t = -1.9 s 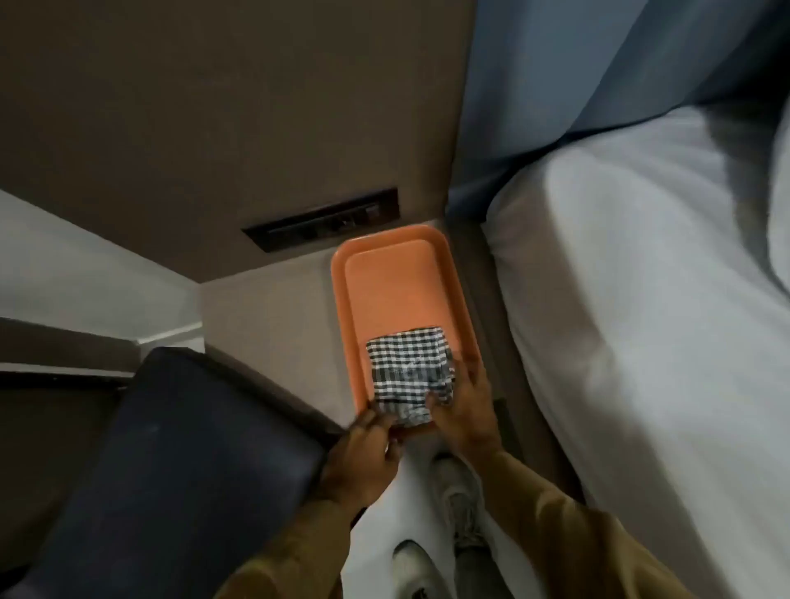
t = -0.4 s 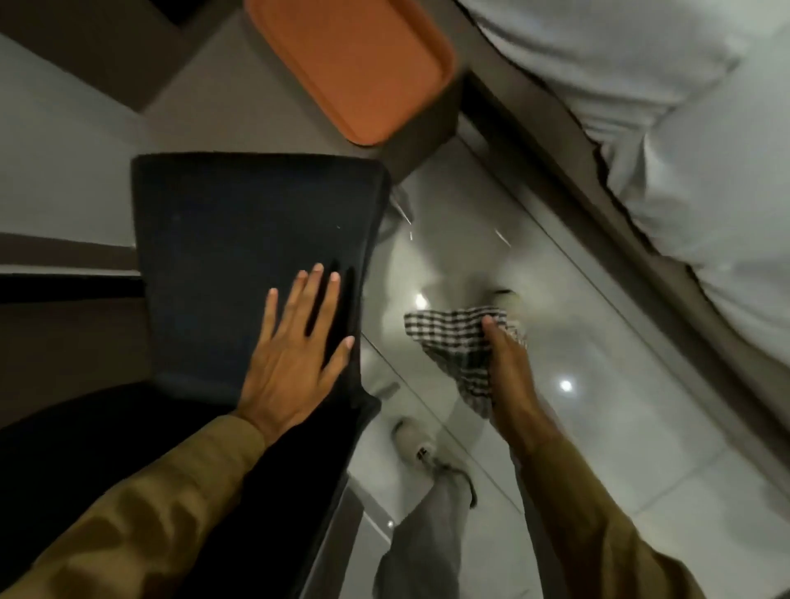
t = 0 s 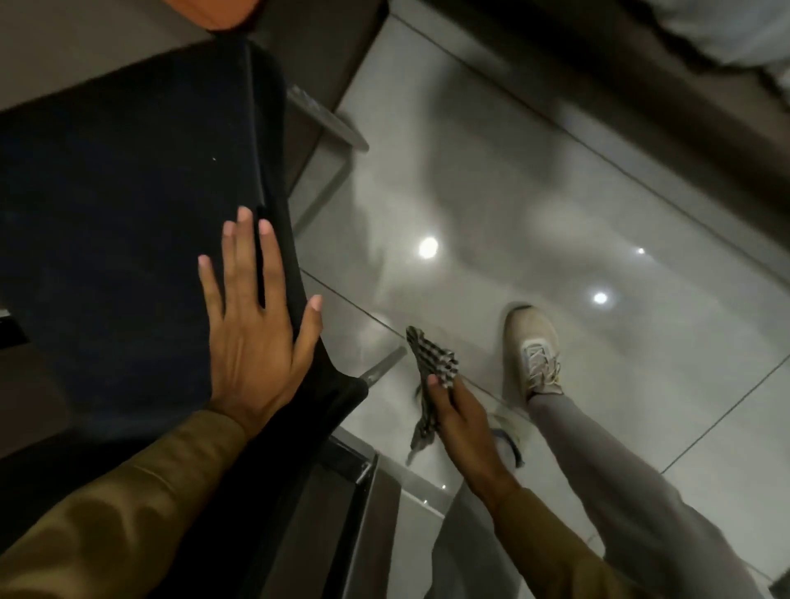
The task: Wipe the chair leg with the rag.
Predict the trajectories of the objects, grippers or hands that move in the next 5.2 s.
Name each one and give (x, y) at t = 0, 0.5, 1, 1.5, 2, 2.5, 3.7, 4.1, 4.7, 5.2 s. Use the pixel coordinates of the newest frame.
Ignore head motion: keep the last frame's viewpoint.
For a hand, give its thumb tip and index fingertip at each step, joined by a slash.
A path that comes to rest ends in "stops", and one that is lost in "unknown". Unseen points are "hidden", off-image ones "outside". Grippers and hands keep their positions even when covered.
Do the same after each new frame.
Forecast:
black and white checkered rag: (431, 377) (369, 357) (360, 363) (363, 357) (380, 348) (379, 347) (382, 344) (363, 364) (365, 354) (352, 359)
left hand: (311, 289)/(256, 224) (304, 267)/(245, 216) (303, 268)/(252, 215) (302, 267)/(251, 213) (306, 268)/(251, 216) (302, 269)/(251, 215) stops
right hand: (431, 378)/(418, 371) (371, 369)/(375, 350) (372, 378)/(366, 359) (376, 365)/(374, 344) (388, 349)/(377, 352) (390, 341)/(381, 338) (392, 343)/(381, 343) (381, 367)/(370, 353) (379, 361)/(371, 343) (358, 354)/(345, 367)

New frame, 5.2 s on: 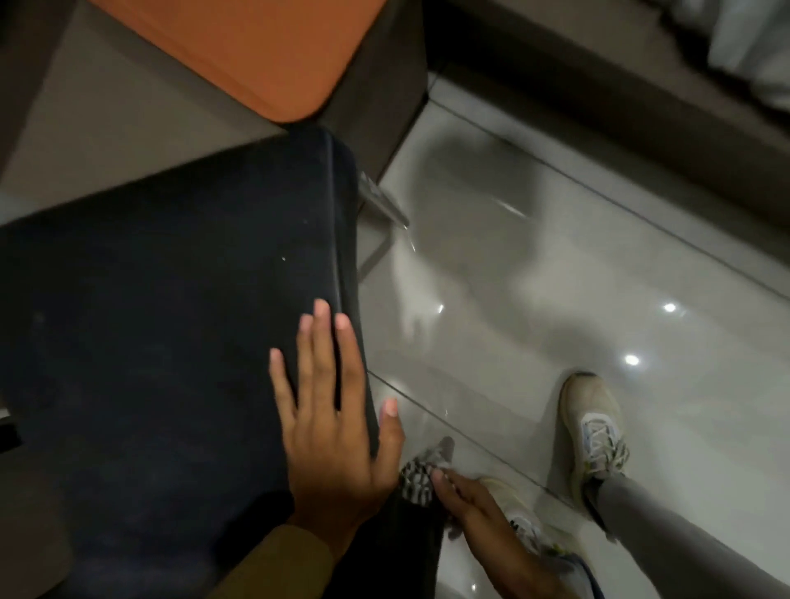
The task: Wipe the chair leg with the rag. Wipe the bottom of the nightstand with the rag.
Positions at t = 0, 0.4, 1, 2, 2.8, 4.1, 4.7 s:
black and white checkered rag: (420, 479) (475, 342) (347, 131) (390, 184) (367, 162) (376, 173) (390, 197)
left hand: (380, 391)/(332, 318) (361, 213)/(332, 136) (337, 103)/(295, 46) (348, 104)/(320, 77) (348, 96)/(324, 84) (348, 85)/(315, 66) (353, 80)/(321, 63)
right hand: (429, 473)/(411, 488) (512, 331)/(472, 344) (356, 143)/(349, 126) (399, 179)/(406, 181) (378, 166)/(365, 155) (388, 168)/(386, 171) (396, 189)/(390, 200)

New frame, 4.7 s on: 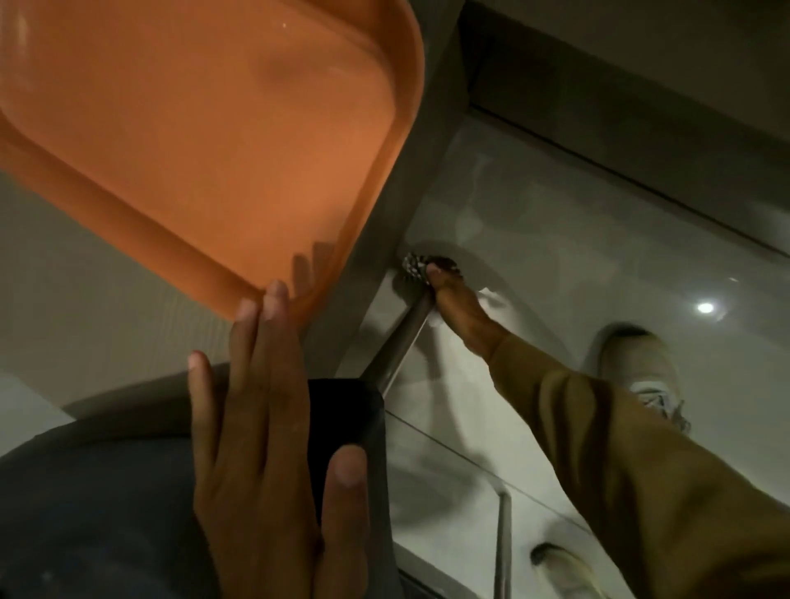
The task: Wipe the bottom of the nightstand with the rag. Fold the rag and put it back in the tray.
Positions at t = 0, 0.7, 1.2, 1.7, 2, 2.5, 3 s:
black and white checkered rag: (423, 268) (410, 539) hidden hidden hidden (169, 131) (217, 146)
left hand: (350, 429)/(296, 309) (292, 428)/(233, 316) unknown
right hand: (431, 264)/(422, 266) (415, 504)/(419, 520) unknown

